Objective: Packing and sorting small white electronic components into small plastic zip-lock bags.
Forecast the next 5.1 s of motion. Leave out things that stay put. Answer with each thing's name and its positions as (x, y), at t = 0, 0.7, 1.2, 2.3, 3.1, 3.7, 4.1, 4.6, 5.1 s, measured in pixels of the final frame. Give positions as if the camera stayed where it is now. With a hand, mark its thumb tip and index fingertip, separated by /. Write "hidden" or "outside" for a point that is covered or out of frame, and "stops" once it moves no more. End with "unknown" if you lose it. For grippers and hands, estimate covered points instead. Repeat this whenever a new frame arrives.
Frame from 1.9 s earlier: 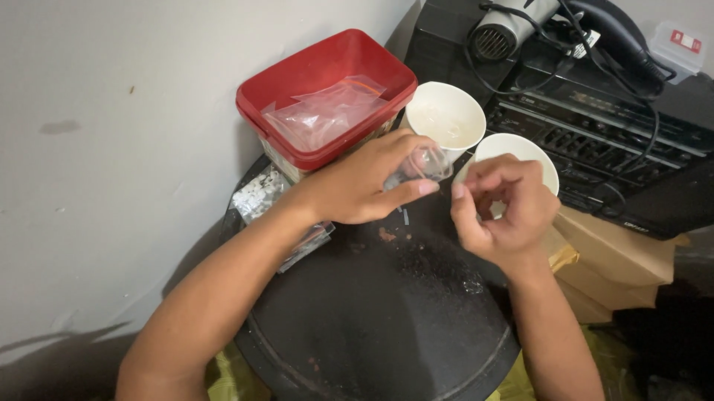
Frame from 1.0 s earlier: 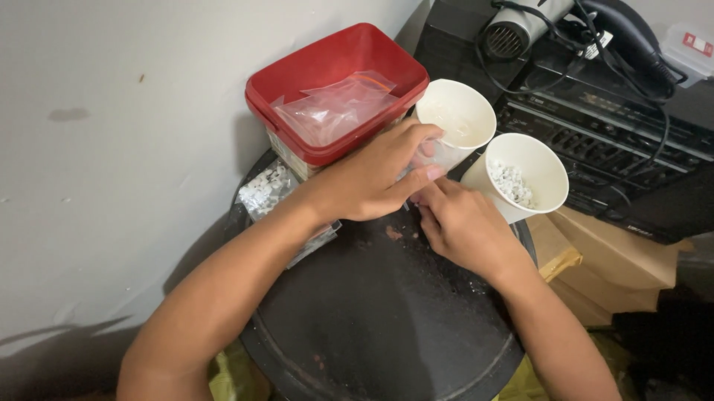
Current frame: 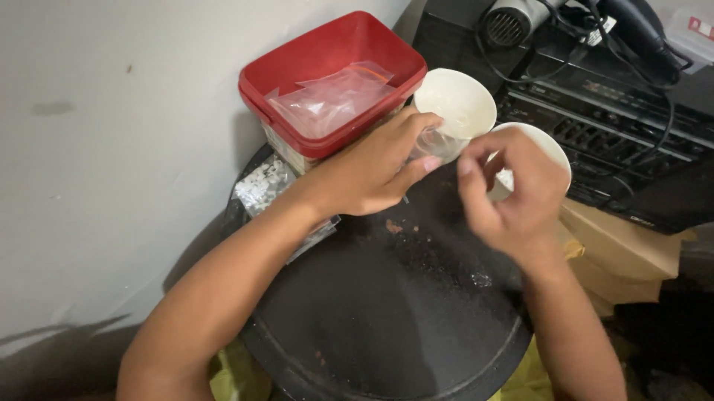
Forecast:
clear zip-lock bag with small parts: (435, 148) (435, 143) (436, 146) (436, 150) (433, 151) (435, 151) (426, 135) stops
small clear tube: (405, 199) (405, 199) (405, 199) (405, 199) (405, 199) (405, 199) (405, 199) (423, 177) (442, 153)
left hand: (434, 157)/(447, 123) (438, 157)/(446, 112) (438, 163)/(444, 117) (442, 169)/(454, 119) (440, 166)/(448, 111) (438, 162)/(445, 110) (434, 147)/(432, 104) stops
right hand: (462, 159)/(465, 158) (451, 106)/(455, 124) (458, 106)/(459, 122) (464, 114)/(474, 116) (465, 111)/(459, 113) (475, 112)/(468, 110) (468, 173)/(474, 186) (416, 204)/(424, 205) (449, 168)/(447, 168)

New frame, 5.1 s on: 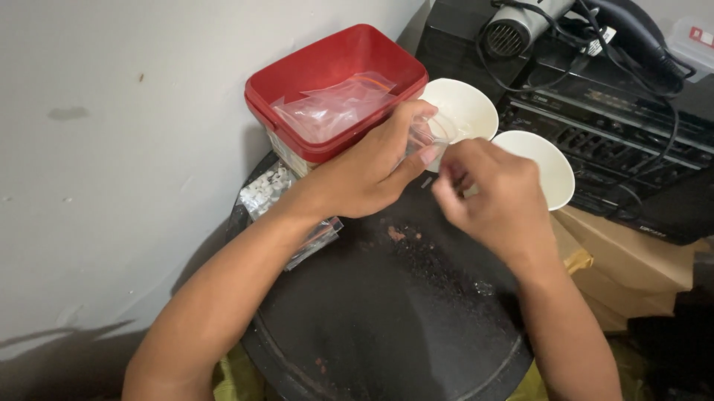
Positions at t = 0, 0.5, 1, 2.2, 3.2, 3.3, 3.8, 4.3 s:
clear zip-lock bag with small parts: (426, 143) (434, 148) (434, 149) (428, 148) (428, 148) (427, 148) (434, 155) (438, 153)
small clear tube: (439, 160) (462, 129) (454, 130) hidden hidden hidden hidden hidden
small clear tube: (426, 183) (426, 183) (426, 183) (426, 183) hidden hidden (457, 139) (459, 137)
left hand: (435, 153)/(431, 108) (440, 164)/(441, 116) (439, 164)/(442, 118) (427, 156)/(435, 121) (432, 163)/(437, 124) (430, 159)/(437, 120) (441, 170)/(447, 120) (440, 169)/(454, 123)
right hand: (451, 174)/(448, 174) (479, 126)/(475, 128) (480, 126)/(465, 126) (465, 156)/(451, 163) (434, 206)/(434, 198) (438, 201)/(443, 189) (471, 136)/(464, 128) (474, 125)/(462, 124)

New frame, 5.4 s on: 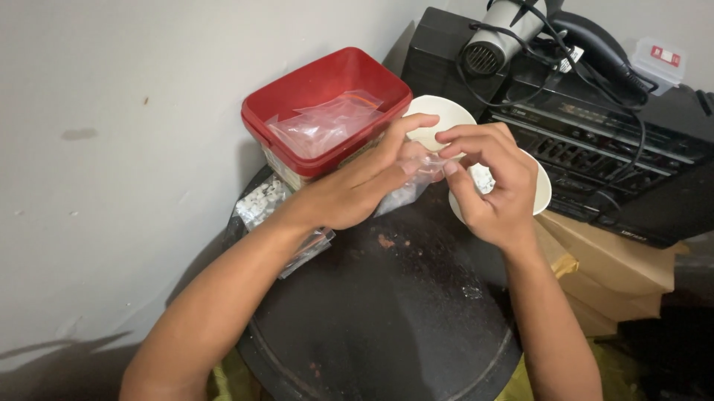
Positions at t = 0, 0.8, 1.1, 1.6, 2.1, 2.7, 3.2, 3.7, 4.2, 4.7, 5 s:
clear zip-lock bag with small parts: (411, 182) (424, 181) (428, 185) (430, 191) (437, 175) (436, 176) (437, 175) (428, 186) (426, 190) (425, 194) (428, 182)
left hand: (411, 167)/(437, 120) (418, 150)/(424, 146) (421, 155)/(421, 153) (425, 154)/(424, 154) (428, 153)/(421, 142) (430, 151)/(428, 153) (437, 158)/(431, 146) (436, 160)/(435, 153) (438, 165)/(438, 161) (434, 169)/(429, 166) (431, 165)/(424, 161)
right hand: (445, 159)/(439, 154) (470, 154)/(469, 141) (473, 152)/(479, 137) (476, 153)/(493, 138) (478, 156)/(500, 152) (473, 159)/(504, 154) (472, 158)/(499, 167) (452, 163)/(482, 166) (452, 169)/(486, 190) (447, 170)/(469, 183) (448, 170)/(468, 179)

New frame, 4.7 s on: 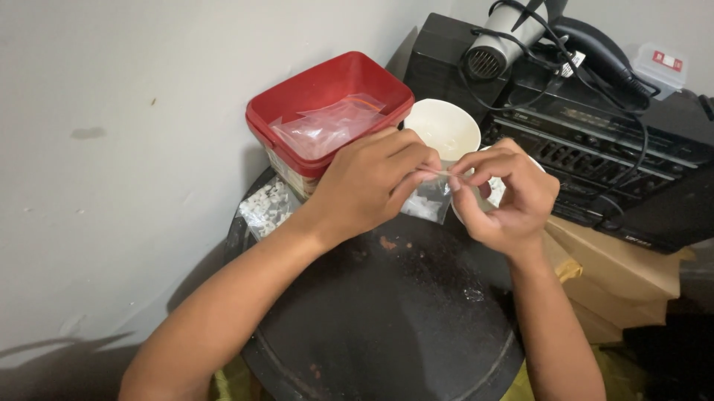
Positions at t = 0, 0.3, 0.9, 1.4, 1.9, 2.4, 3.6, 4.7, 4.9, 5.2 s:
clear zip-lock bag with small parts: (427, 196) (430, 184) (426, 196) (427, 193) (426, 193) (427, 183) (289, 228) (296, 241) (299, 238) (321, 264)
left hand: (436, 171)/(431, 169) (433, 168)/(426, 163) (427, 168)/(425, 163) (433, 171)/(435, 154) (424, 165)/(448, 154) (419, 163)/(418, 157) (244, 240)/(268, 232) (285, 236)/(292, 214) (290, 236)/(298, 213) (348, 246)/(361, 216)
right hand: (449, 173)/(471, 186) (450, 172)/(470, 181) (446, 175)/(470, 192) (446, 173)/(459, 187) (444, 173)/(461, 190) (450, 166)/(475, 186) (308, 226)/(304, 219) (326, 258)/(309, 237) (332, 274)/(309, 246) (357, 235)/(349, 235)

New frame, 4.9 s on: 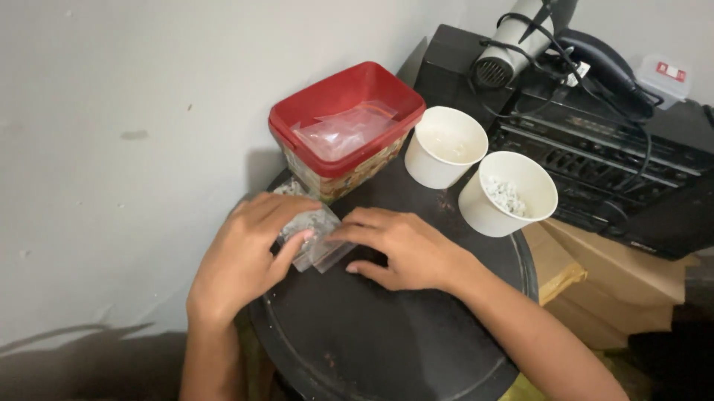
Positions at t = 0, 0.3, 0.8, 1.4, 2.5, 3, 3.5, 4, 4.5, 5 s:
clear zip-lock bag with small parts: (316, 234) (338, 257) stops
left hand: (312, 230)/(320, 208) (371, 239)/(382, 212) (424, 184)/(433, 172) (421, 226)/(428, 210) (418, 227)/(431, 202) (414, 232)/(432, 203) stops
right hand: (349, 267)/(328, 240) (375, 230)/(367, 230) (465, 162)/(463, 160) (495, 210)/(483, 182) (488, 204)/(488, 186) (504, 206)/(480, 213) (507, 202)/(473, 203) (502, 212)/(478, 211) (499, 211)/(489, 209) (501, 215)/(485, 219)

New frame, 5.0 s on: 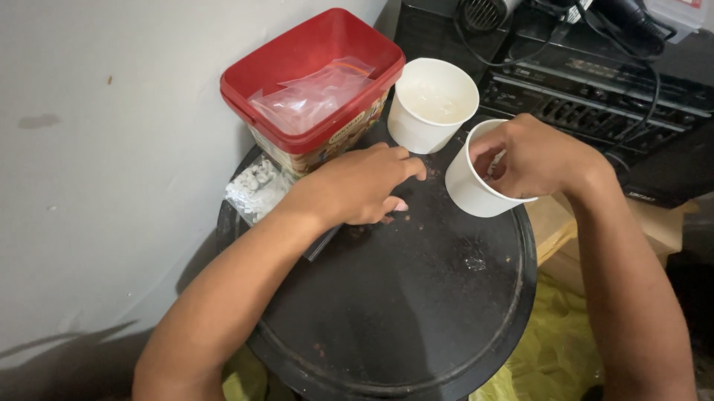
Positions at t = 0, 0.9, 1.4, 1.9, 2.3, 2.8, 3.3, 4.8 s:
bunch of small white clips: hidden (516, 144) (507, 138) (479, 201) (450, 228) (447, 225) (446, 219) (446, 219)
left hand: (398, 208)/(421, 177) (396, 202)/(414, 169) (397, 200)/(414, 181) (394, 199)/(411, 176) (394, 196)/(394, 171) (392, 194)/(391, 168) (398, 178)/(404, 177) (359, 46)/(360, 54)
right hand: (494, 182)/(476, 187) (520, 152)/(510, 137) (506, 145)/(504, 133) (491, 212)/(470, 189) (462, 227)/(440, 222) (459, 202)/(428, 202) (482, 193)/(460, 192) (426, 140)/(417, 114)

